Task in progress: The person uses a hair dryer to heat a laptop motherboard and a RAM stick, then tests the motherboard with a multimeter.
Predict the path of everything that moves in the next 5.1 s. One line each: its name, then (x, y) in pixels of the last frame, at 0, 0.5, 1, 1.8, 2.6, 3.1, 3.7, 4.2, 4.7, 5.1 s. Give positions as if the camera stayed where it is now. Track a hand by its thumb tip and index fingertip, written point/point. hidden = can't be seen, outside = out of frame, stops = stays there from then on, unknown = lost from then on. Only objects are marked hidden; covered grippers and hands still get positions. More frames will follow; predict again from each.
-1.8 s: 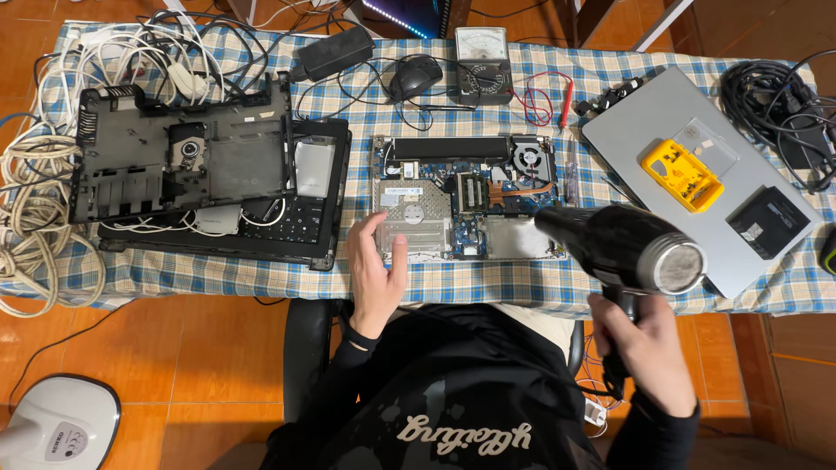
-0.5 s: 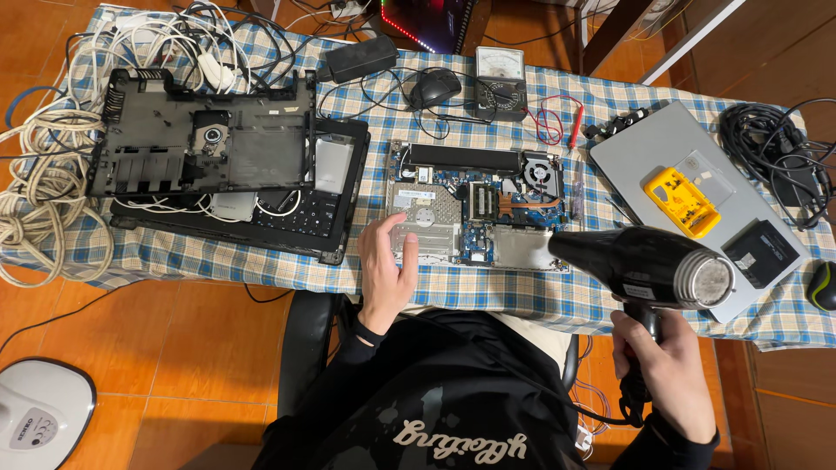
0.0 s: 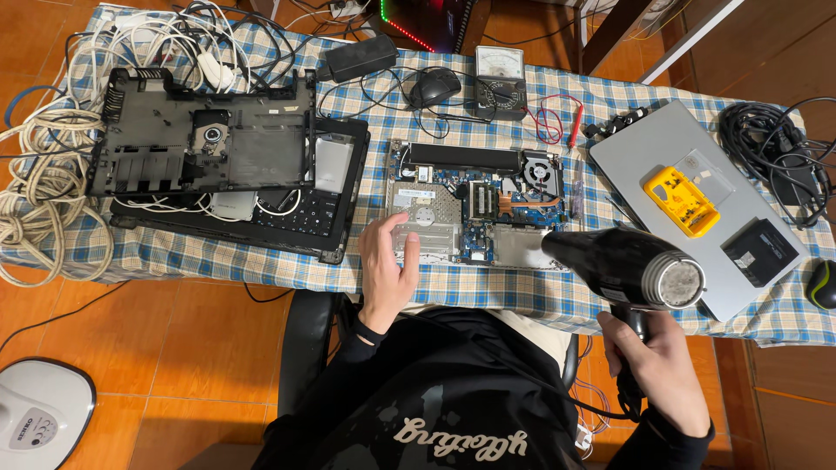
black hair dryer: (624, 268) (600, 265) (574, 264) (600, 266) (636, 245) (541, 192) (511, 170) (495, 162) (486, 157) (456, 137)
left hand: (415, 236)/(404, 217) (414, 235)/(405, 217) (414, 234)/(405, 218) (414, 233)/(405, 218) (415, 233)/(407, 216) (414, 236)/(406, 219) (414, 237)/(405, 219) (413, 238)/(404, 222) (403, 240)/(376, 213) (401, 240)/(374, 214)
right hand: (605, 321)/(608, 319) (582, 318)/(586, 319) (557, 317)/(556, 309) (582, 319)/(587, 317) (610, 298)/(612, 293) (531, 249)/(538, 247) (499, 227)/(501, 219) (487, 218)/(485, 209) (479, 213)/(480, 209) (451, 195)/(453, 185)

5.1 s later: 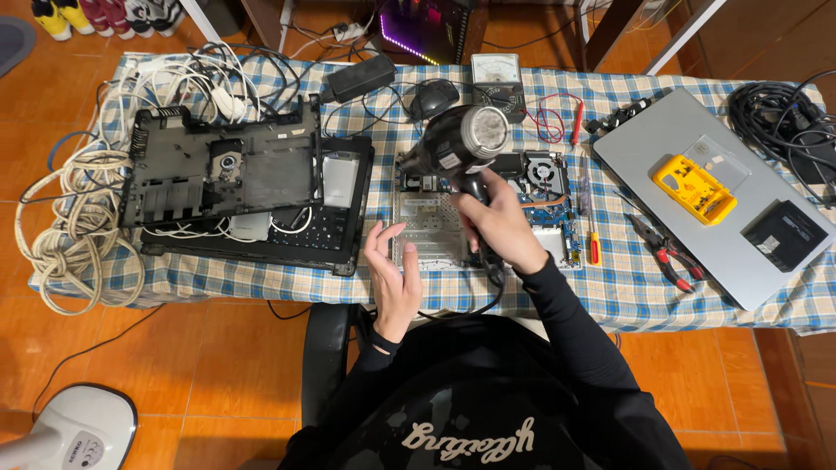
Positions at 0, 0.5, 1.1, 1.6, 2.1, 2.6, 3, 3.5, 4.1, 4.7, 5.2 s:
black hair dryer: (456, 144) (453, 169) (464, 235) (481, 257) (554, 259) (647, 262) (663, 234) (609, 169) (589, 134) (548, 145) (462, 141)
left hand: (410, 247)/(383, 223) (403, 247)/(370, 225) (393, 255)/(365, 224) (393, 253)/(369, 222) (398, 251)/(377, 221) (406, 249)/(387, 222) (407, 250)/(389, 222) (409, 250)/(392, 223) (409, 250)/(392, 224) (409, 252)/(395, 227) (402, 255)/(385, 229)
right hand: (455, 199)/(457, 190) (455, 223)/(455, 203) (472, 288)/(472, 279) (484, 311)/(480, 292) (549, 316)/(549, 304) (632, 323)/(633, 305) (639, 290)/(644, 306) (590, 226)/(596, 225) (574, 189)/(574, 184) (538, 201)/(545, 200) (467, 197)/(464, 185)

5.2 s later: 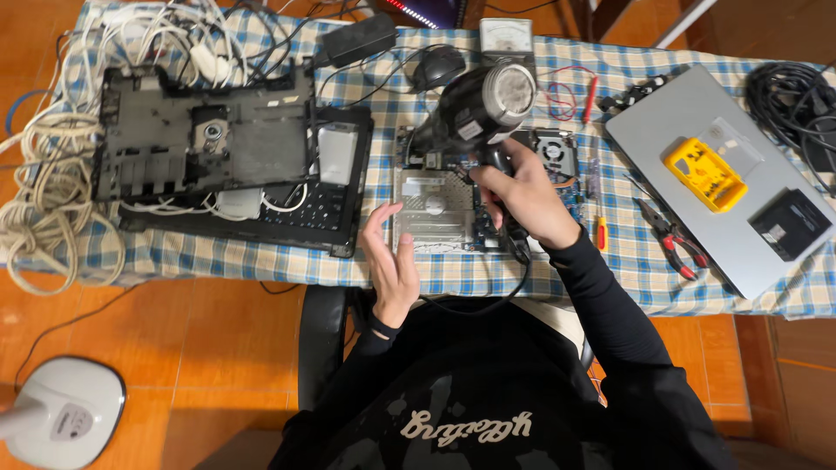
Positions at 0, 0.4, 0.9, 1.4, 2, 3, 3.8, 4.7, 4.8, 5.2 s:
black hair dryer: (473, 112) (439, 51) (374, 74) (367, 68) (344, 72) (354, 88) stops
left hand: (405, 235)/(387, 207) (420, 271)/(397, 241) (353, 249)/(339, 221) (338, 244)/(332, 220) (332, 244)/(323, 227) (536, 288)/(560, 286) (569, 238)/(576, 228) (694, 268)/(703, 267) (649, 254)/(662, 253) (448, 151)/(445, 125)
right hand: (476, 174)/(473, 161) (432, 99)/(440, 115) (372, 92)/(371, 102) (370, 86)/(363, 95) (336, 96)/(342, 114) (524, 177)/(519, 171) (520, 178)/(515, 174) (521, 186)/(512, 183) (521, 187)/(514, 183) (542, 178)/(532, 176)

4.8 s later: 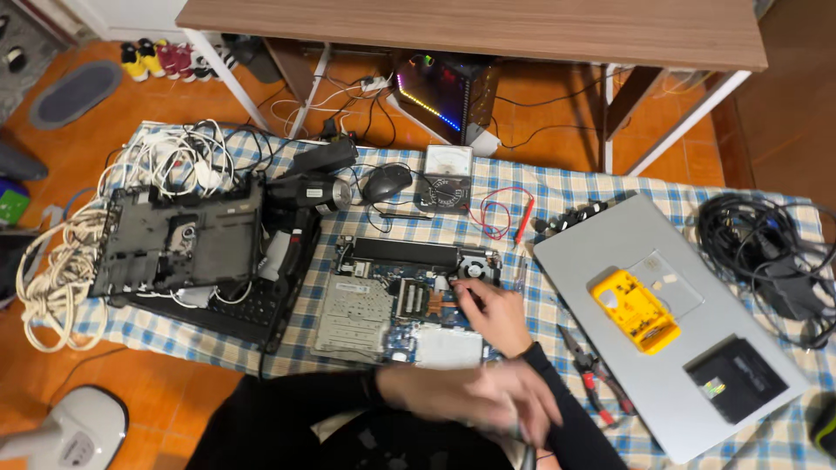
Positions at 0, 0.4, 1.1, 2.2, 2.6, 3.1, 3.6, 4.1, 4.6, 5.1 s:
left hand: (504, 414)/(538, 409) (378, 252)/(381, 227) (388, 295)/(394, 265) (391, 285)/(398, 256) (396, 262)/(402, 253) (395, 253)/(402, 243) (388, 251)/(393, 237) (377, 232)/(375, 233) (371, 225)/(366, 228) (372, 225)/(361, 225)
right hand: (460, 290)/(458, 283) (478, 285)/(471, 280) (513, 273)/(513, 263) (501, 280)/(502, 263) (498, 287)/(501, 265) stops

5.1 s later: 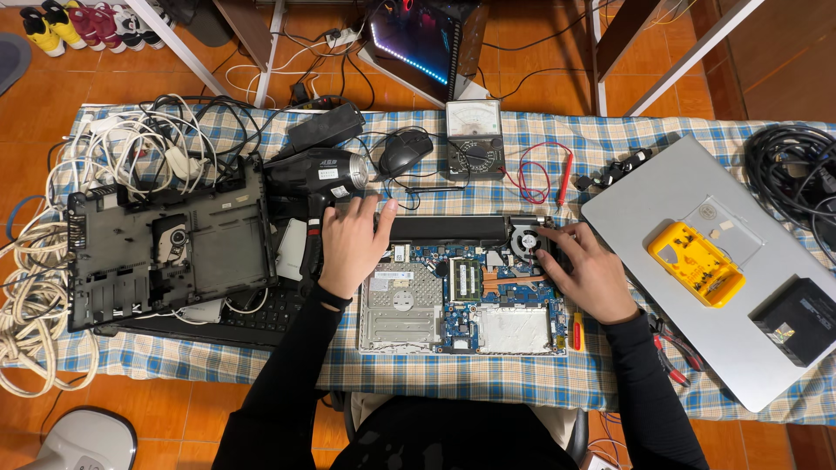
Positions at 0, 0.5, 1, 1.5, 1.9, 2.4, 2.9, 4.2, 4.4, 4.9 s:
left hand: (393, 205)/(378, 207) (389, 203)/(380, 199) (388, 203)/(379, 210) (389, 201)/(378, 215) (388, 202)/(383, 206) (419, 239)/(402, 208) (424, 268)/(420, 238) (425, 256)/(424, 228) (428, 253)/(428, 223) (430, 261)/(429, 218)
right hand: (541, 254)/(540, 232) (539, 250)/(549, 223) (541, 251)/(554, 224) (540, 253)/(550, 225) (541, 251)/(550, 223) (548, 242)/(558, 220) (566, 236)/(574, 251) (619, 285)/(627, 270) (635, 301)/(643, 290) (562, 261)/(580, 250)

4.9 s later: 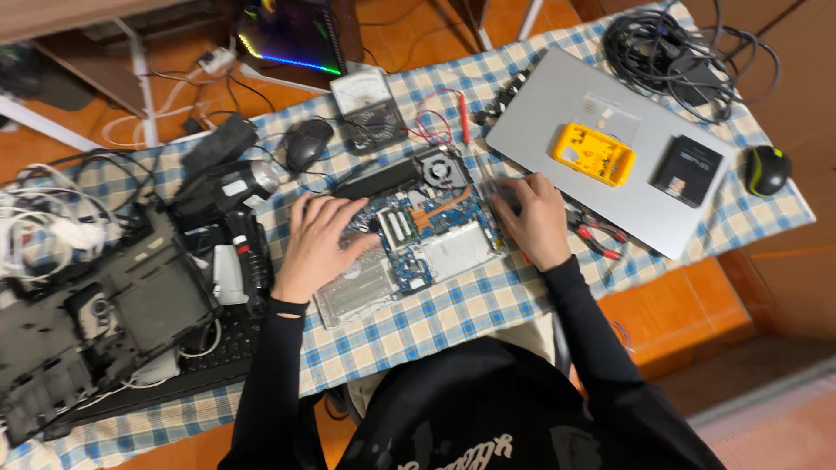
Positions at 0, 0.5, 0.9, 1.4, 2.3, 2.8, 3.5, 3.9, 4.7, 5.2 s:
clear-handled tester screwdriver: (491, 185) (443, 173) (410, 192) (412, 196) (408, 194) (404, 197) (417, 193) (419, 202) (417, 216) (421, 213)
left hand: (375, 238)/(361, 198) (389, 267)/(372, 199) (389, 261)/(368, 206) (391, 259)/(378, 210) (391, 258)/(378, 212) (386, 257)/(371, 207) (389, 255)/(368, 210) (391, 249)/(372, 206) (389, 248)/(371, 208) (393, 255)/(374, 211)
right hand: (493, 200)/(506, 185) (472, 187)/(472, 164) (436, 208)/(430, 193) (435, 224)/(430, 203) (434, 221)/(425, 202) (428, 222)/(420, 207) (435, 224)/(434, 210) (434, 231)/(431, 220) (433, 242)/(428, 234) (437, 241)/(431, 233)

